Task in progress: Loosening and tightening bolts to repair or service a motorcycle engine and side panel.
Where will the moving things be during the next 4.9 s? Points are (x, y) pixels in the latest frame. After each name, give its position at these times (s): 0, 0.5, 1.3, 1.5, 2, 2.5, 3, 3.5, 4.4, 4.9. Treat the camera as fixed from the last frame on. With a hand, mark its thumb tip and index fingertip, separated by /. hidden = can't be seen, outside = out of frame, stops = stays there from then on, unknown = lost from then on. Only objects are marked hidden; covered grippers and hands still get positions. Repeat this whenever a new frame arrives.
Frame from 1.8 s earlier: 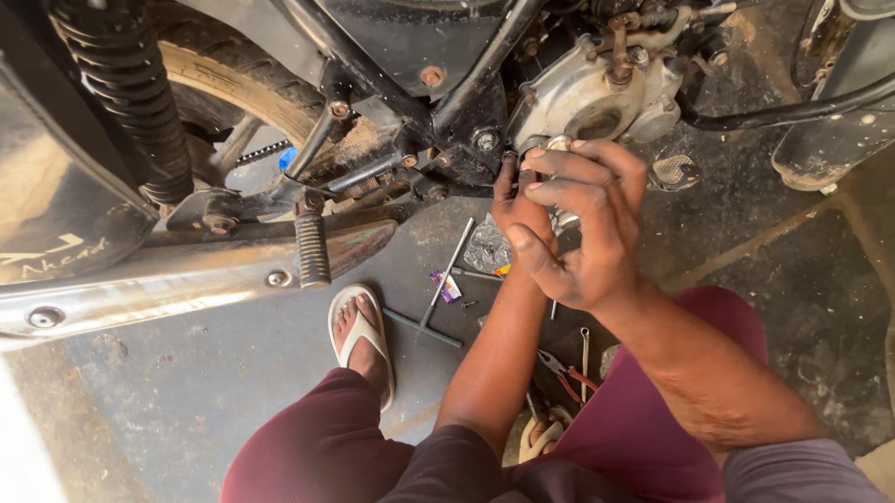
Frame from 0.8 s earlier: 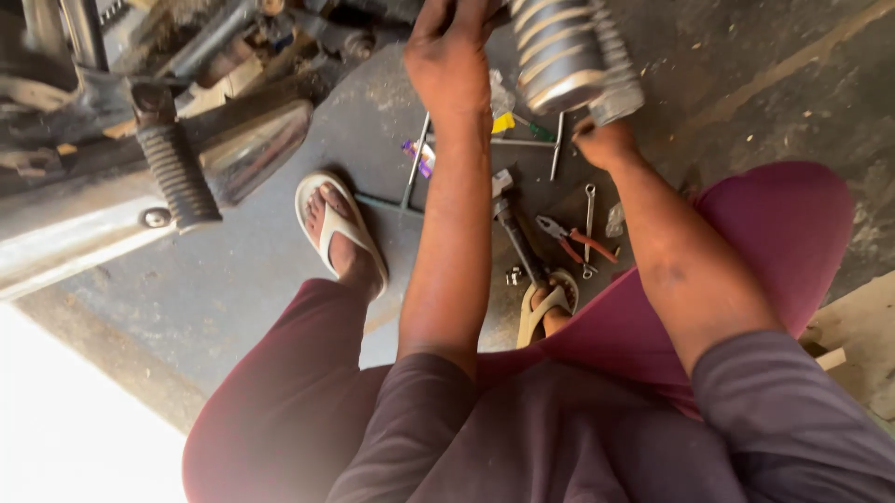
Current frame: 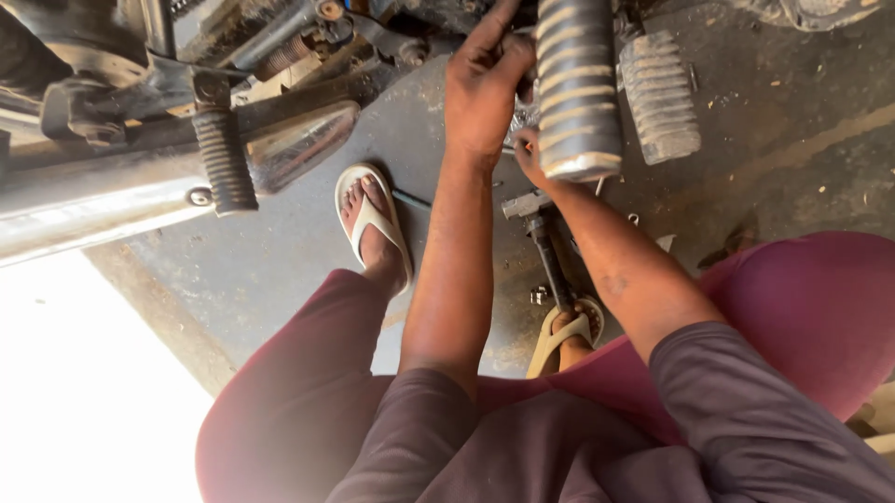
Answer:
T-handle socket wrench with green handle: (411, 200) (411, 200) (411, 200) (411, 200) (411, 200) (411, 200) (411, 200) (411, 200) (422, 223) (414, 220)
left hand: (526, 40)/outside (530, 95)/outside (507, 66)/outside (504, 69)/outside (494, 59)/outside (480, 56)/(500, 9) (420, 116)/(434, 84) (434, 320)/(405, 275) (374, 145)/(390, 124) (413, 114)/outside
right hand: (520, 140)/(518, 134) (511, 109)/(522, 93) (504, 37)/(510, 6) (495, 24)/(504, 2) (493, 1)/outside (488, 20)/outside (445, 91)/(487, 16) (456, 145)/(458, 105) (411, 214)/(409, 199) (431, 292)/(457, 241)

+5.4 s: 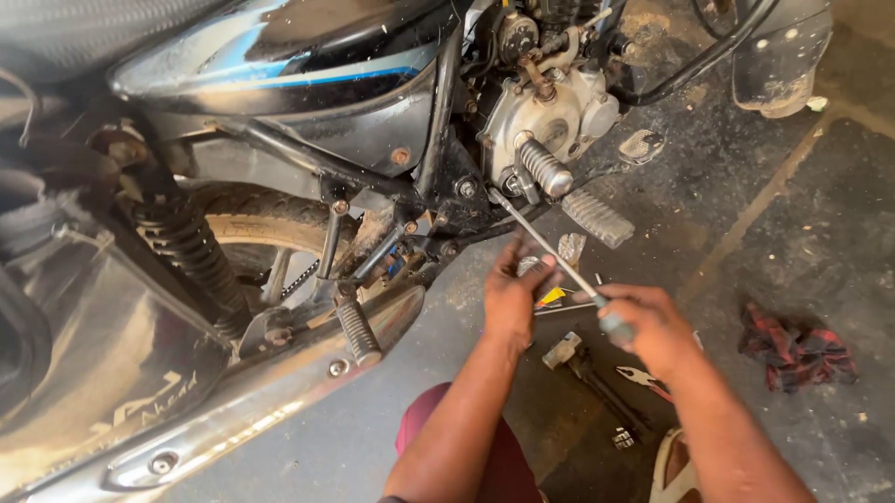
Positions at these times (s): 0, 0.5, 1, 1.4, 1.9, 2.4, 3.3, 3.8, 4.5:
T-handle socket wrench with green handle: (562, 264) (568, 265) (581, 269) (591, 271) (596, 277) (593, 277) (587, 301) (532, 354) (449, 379)
small hammer: (593, 380) (593, 380) (593, 380) (593, 380) (593, 380) (593, 380) (593, 380) (593, 380) (570, 358)
left hand: (548, 261)/(521, 230) (558, 255)/(538, 233) (561, 249)/(544, 225) (572, 244)/(553, 232) (572, 238)/(559, 229) (564, 241)/(547, 221) (542, 257)/(529, 244) (540, 324)/(533, 308) (460, 353)/(448, 350)
right hand: (607, 309)/(586, 295) (606, 298)/(594, 289) (659, 286)/(651, 278) (661, 328)/(684, 320) (635, 403)/(615, 380) (650, 345)/(674, 325) (647, 350)/(667, 333) (637, 344)/(638, 341) (527, 352)/(531, 346)

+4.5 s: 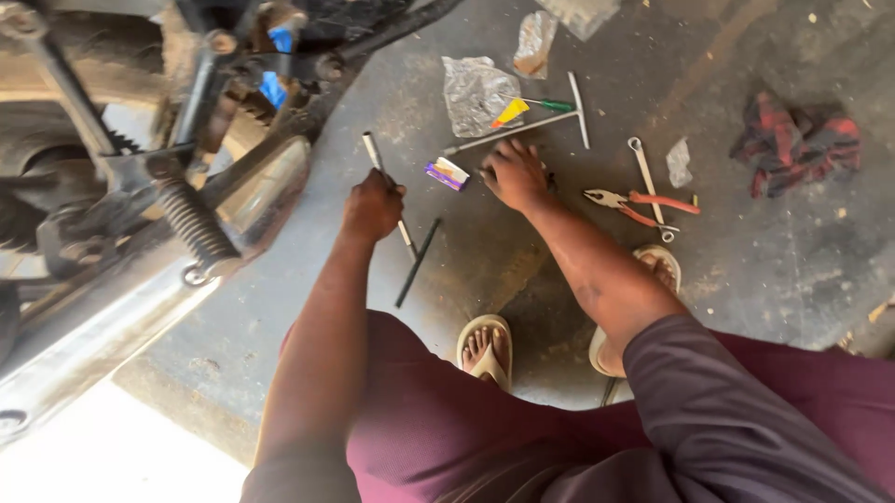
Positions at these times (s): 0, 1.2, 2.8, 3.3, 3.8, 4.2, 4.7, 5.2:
T-handle socket wrench with green handle: (397, 217) (413, 178) hidden hidden (394, 188) stops
small hammer: (531, 179) (537, 235) stops
left hand: (399, 190)/(386, 187) (482, 184)/(469, 181) unknown
right hand: (486, 176)/(490, 168) (762, 172)/(784, 163) outside outside outside outside outside outside

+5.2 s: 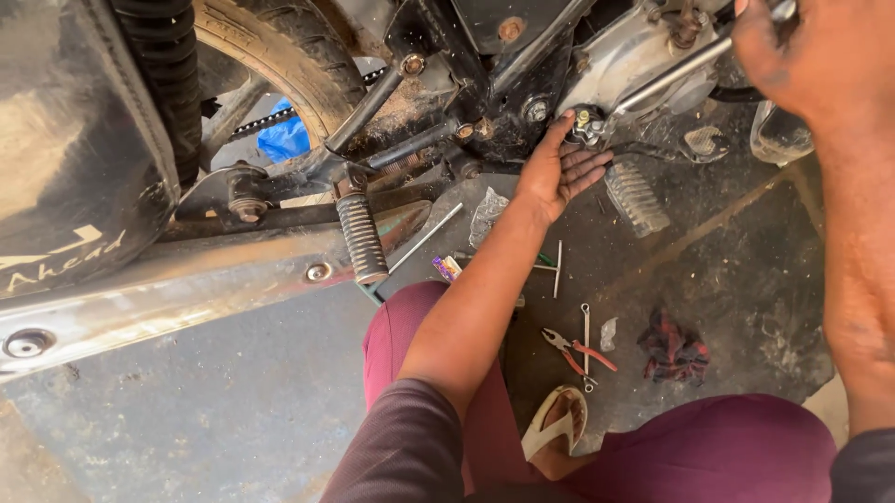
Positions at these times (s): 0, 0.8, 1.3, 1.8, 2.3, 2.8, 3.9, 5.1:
chrome kick-start lever: (692, 63) (708, 93) (699, 94) (701, 90) (699, 93) (695, 90) (709, 78) (705, 67)
left hand: (568, 114)/(582, 143) (565, 108)/(592, 136) (562, 111)/(585, 138) (566, 111)/(582, 140) (570, 113)/(587, 142) (571, 115)/(594, 141) (566, 120)/(581, 144) (575, 109)/(601, 133)
right hand: (773, 19)/(771, 12) (752, 64)/(783, 50) (764, 70)/(766, 75) (764, 66)/(771, 80) (764, 66)/(770, 78) (754, 63)/(752, 63) (601, 104)/(619, 113) (766, 77)/(759, 69)

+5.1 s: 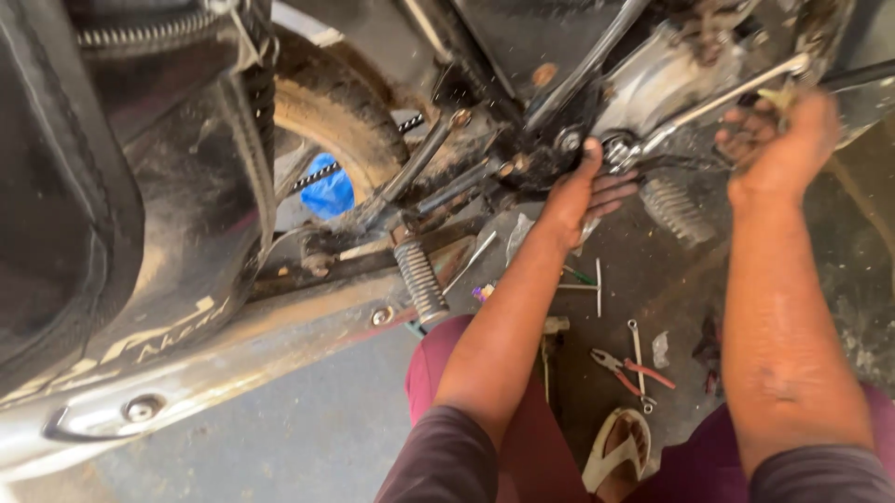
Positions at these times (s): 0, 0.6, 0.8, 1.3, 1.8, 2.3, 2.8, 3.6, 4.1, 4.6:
chrome kick-start lever: (720, 98) (708, 132) (729, 125) (726, 122) (755, 127) (711, 152) (692, 127) (710, 122) (696, 113) (698, 103)
left hand: (590, 145)/(617, 164) (592, 144)/(607, 170) (594, 136)/(598, 163) (589, 131)/(600, 151) (588, 130)/(608, 147) (592, 128)/(609, 141) (591, 126)/(604, 145) (589, 131)/(608, 143) (581, 138)/(599, 152) (574, 141)/(582, 155)
right hand: (785, 106)/(777, 97) (728, 153)/(753, 116) (760, 147)/(784, 131) (756, 134)/(744, 119) (781, 144)/(765, 118) (754, 173)/(744, 137) (746, 132)/(736, 105) (758, 132)/(739, 105) (762, 114)/(726, 92) (739, 96)/(757, 70)

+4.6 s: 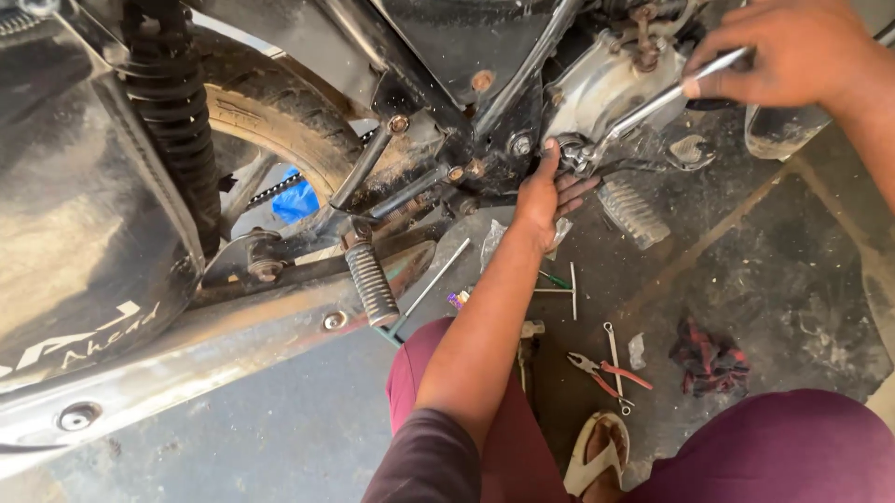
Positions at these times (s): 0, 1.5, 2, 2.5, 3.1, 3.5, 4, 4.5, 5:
chrome kick-start lever: (660, 102) hidden (660, 73) (660, 73) (671, 72) (670, 73) (672, 74) (692, 65) (690, 69)
left hand: (549, 144)/(561, 158) (545, 164)/(564, 171) (551, 156)/(564, 168) (555, 179)/(546, 165) (563, 186)/(558, 158) (565, 170)/(560, 156) (566, 170)/(559, 158) (574, 172)/(569, 158) (565, 194)/(572, 185)

